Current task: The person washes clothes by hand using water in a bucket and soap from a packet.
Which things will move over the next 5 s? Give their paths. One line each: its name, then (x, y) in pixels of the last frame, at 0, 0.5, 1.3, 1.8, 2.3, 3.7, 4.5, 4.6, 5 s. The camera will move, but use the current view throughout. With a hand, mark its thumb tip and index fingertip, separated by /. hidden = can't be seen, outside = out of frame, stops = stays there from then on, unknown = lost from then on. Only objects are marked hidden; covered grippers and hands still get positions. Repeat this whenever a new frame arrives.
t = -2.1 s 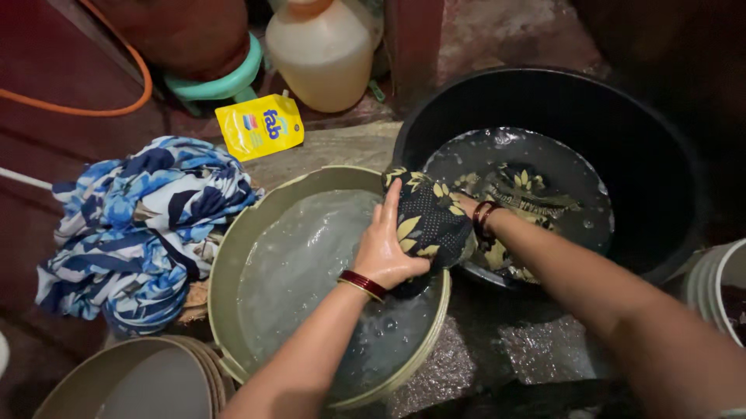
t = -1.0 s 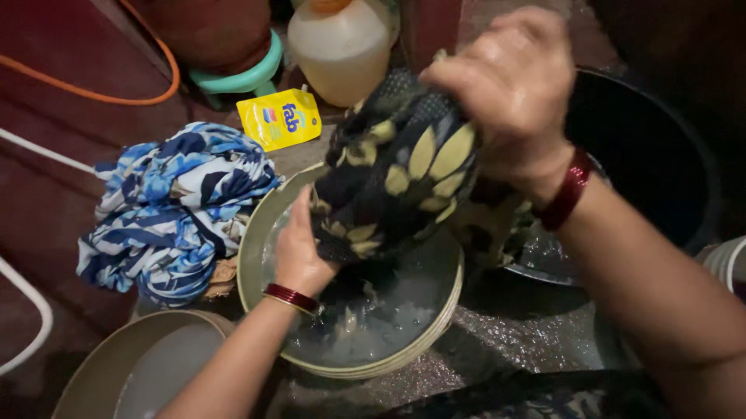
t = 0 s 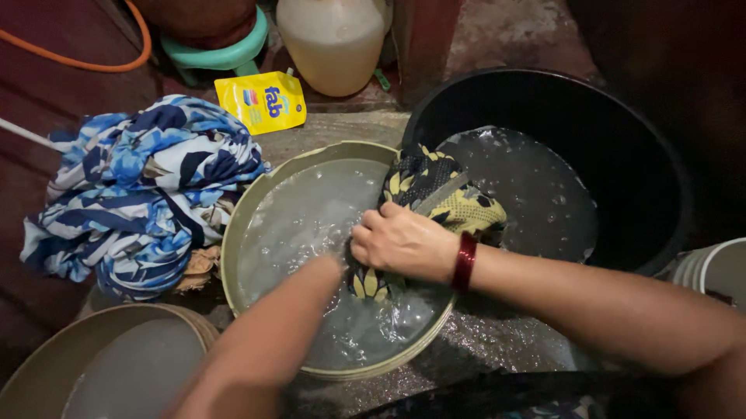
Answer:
black cloth with yellow leaf print: (437, 204) (436, 203) (445, 208) (445, 210) (464, 199) (395, 219) (440, 192) (480, 241) (481, 226)
left hand: (361, 263)/(358, 231) (347, 266)/(350, 227) (457, 268)/(407, 161) (457, 255)/(419, 158) (445, 239)/(437, 159) (345, 225)/(345, 219) (357, 245)/(360, 200) (367, 243)/(368, 178) (492, 194)/(456, 143)
right hand: (376, 251)/(374, 244) (392, 267)/(392, 253) (475, 224)/(451, 174) (448, 210)/(438, 201) (489, 190)/(486, 186) (402, 201)/(396, 191) (390, 246)/(377, 234) (418, 240)/(391, 216) (497, 192)/(493, 218)

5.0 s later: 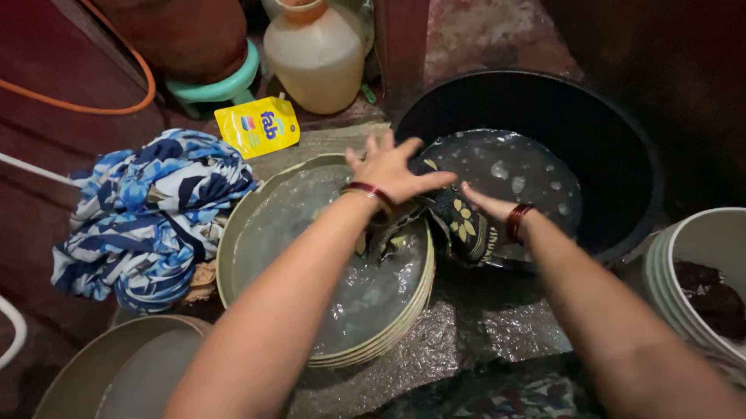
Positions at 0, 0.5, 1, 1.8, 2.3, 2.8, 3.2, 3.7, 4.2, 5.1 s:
black cloth with yellow leaf print: (449, 215) (434, 195) (391, 181) (333, 233) (331, 246) (350, 240) (349, 235) (348, 227) (347, 217) (320, 231)
left hand: (442, 183)/(413, 142) (451, 171)/(425, 150) (357, 166)/(296, 91) (303, 187)/(267, 157) (304, 209)/(277, 194) (333, 216)/(316, 204) (340, 214)/(336, 206) (343, 228)/(332, 210) (302, 153)/(272, 126) (302, 188)/(299, 192)
right hand: (464, 183)/(468, 208) (449, 161)/(434, 160) (393, 156)/(378, 111) (363, 256)/(367, 187) (335, 235)/(324, 172) (356, 273)/(345, 223) (401, 261)/(393, 235) (405, 273)/(385, 231) (350, 221)/(333, 173) (317, 275)/(293, 198)

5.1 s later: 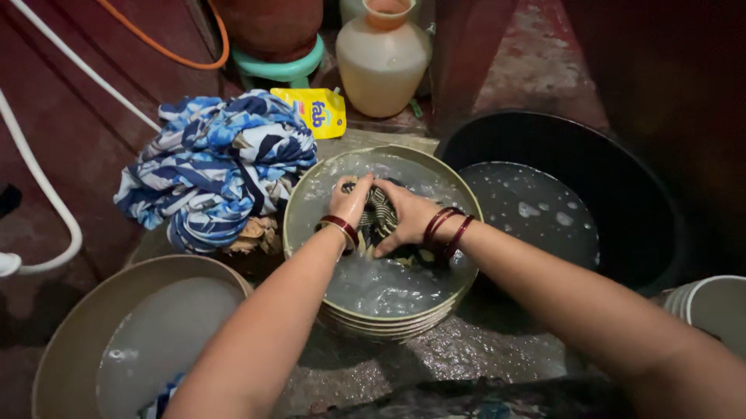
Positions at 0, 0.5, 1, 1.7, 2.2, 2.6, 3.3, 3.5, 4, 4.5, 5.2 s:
black cloth with yellow leaf print: (380, 219) hidden hidden (415, 202) (416, 192) (386, 221) (391, 223) (393, 224) (397, 225) (440, 157) (422, 215)
left hand: (371, 176)/(360, 181) (375, 200)/(368, 199) (377, 220)/(369, 216) (384, 126)/(378, 128) (338, 55)/(371, 62) (366, 160)/(391, 184) (383, 188)/(387, 194) (382, 195)/(380, 202) (376, 160)/(391, 188) (404, 2)/(425, 29) (388, 156)/(389, 156)
right hand: (380, 255)/(369, 181) (395, 253)/(385, 215) (418, 265)/(399, 230) (426, 200)/(395, 137) (424, 194)/(381, 86) (404, 239)/(377, 184) (428, 247)/(402, 212) (434, 258)/(408, 228) (409, 239)/(376, 187) (458, 109)/(411, 36) (422, 202)/(406, 151)

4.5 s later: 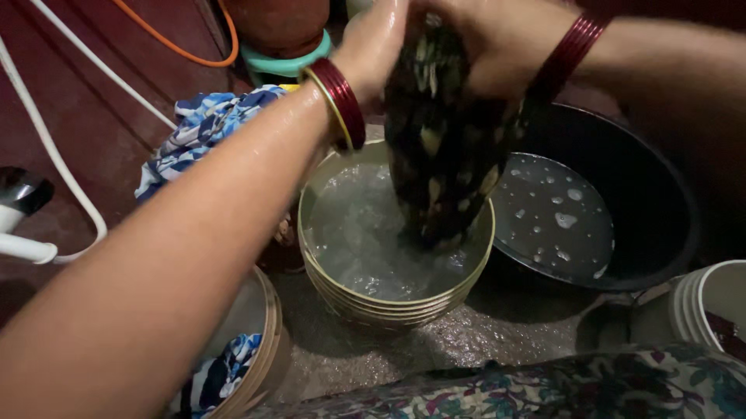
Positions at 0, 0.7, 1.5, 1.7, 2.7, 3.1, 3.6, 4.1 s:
black cloth with yellow leaf print: (441, 140) (426, 200) hidden hidden (428, 218) (437, 190) (421, 181) (430, 225)
left hand: outside/(423, 12) (391, 143)/(393, 144) (407, 195)/(401, 209) (403, 204)/(397, 219) (411, 168)/(420, 182) (439, 216)/(377, 122) (418, 165)/(384, 133) (421, 200)/(436, 195)
right hand: (455, 89)/(407, 17) (425, 187)/(408, 136) (443, 237)/(416, 205) (451, 237)/(425, 208) (437, 212)/(404, 175) (441, 163)/(417, 119) (440, 165)/(439, 89) (432, 208)/(410, 135)

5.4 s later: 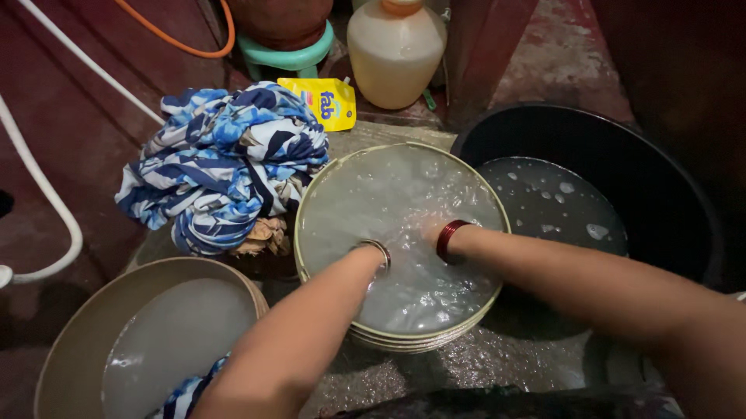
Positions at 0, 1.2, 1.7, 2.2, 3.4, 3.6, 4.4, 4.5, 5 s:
black cloth with yellow leaf print: hidden (461, 184) (444, 223) (453, 232) (457, 186) (462, 189) (447, 242) (443, 246) (440, 258)
left hand: (400, 288)/(386, 258) (475, 175)/(452, 151) (442, 166)/(476, 188) (461, 182)/(473, 181) (439, 166)/(481, 185) (458, 167)/(495, 185) (452, 190)/(455, 189) (445, 192)/(440, 185) (435, 186)/(426, 178)
right hand: (437, 251)/(421, 237) (439, 130)/(446, 67) (468, 177)/(456, 146) (441, 149)/(451, 105) (512, 111)/(460, 115) (500, 115)/(475, 104) (402, 160)/(402, 142) (396, 162)/(392, 144) (393, 157)/(390, 148)

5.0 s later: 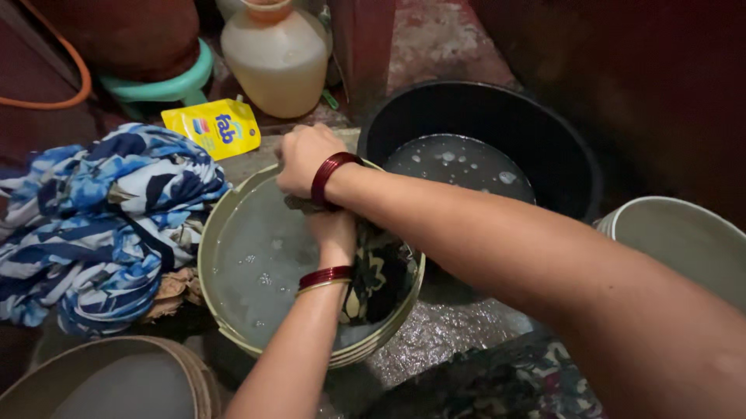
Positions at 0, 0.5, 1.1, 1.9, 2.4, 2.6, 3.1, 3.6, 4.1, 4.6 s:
black cloth with yellow leaf print: (371, 262) (357, 210) (368, 212) (395, 219) (403, 224) (390, 210) (379, 204) (391, 152) (416, 138) (420, 184)
left hand: (349, 190)/(339, 184) (307, 177)/(379, 222) (320, 175)/(395, 183) (386, 140)/(343, 124) (356, 126)/(333, 119) (361, 134)/(345, 124) (341, 113)/(409, 100) (365, 173)/(387, 163) (405, 223)/(398, 168) (343, 194)/(337, 168)
right hand: (291, 173)/(287, 164) (376, 68)/(313, 92) (361, 108)/(346, 105) (306, 128)/(309, 96) (281, 130)/(262, 94) (268, 116)/(264, 70) (413, 211)/(390, 242) (422, 25)/(383, 24) outside (532, 221)/(513, 196)

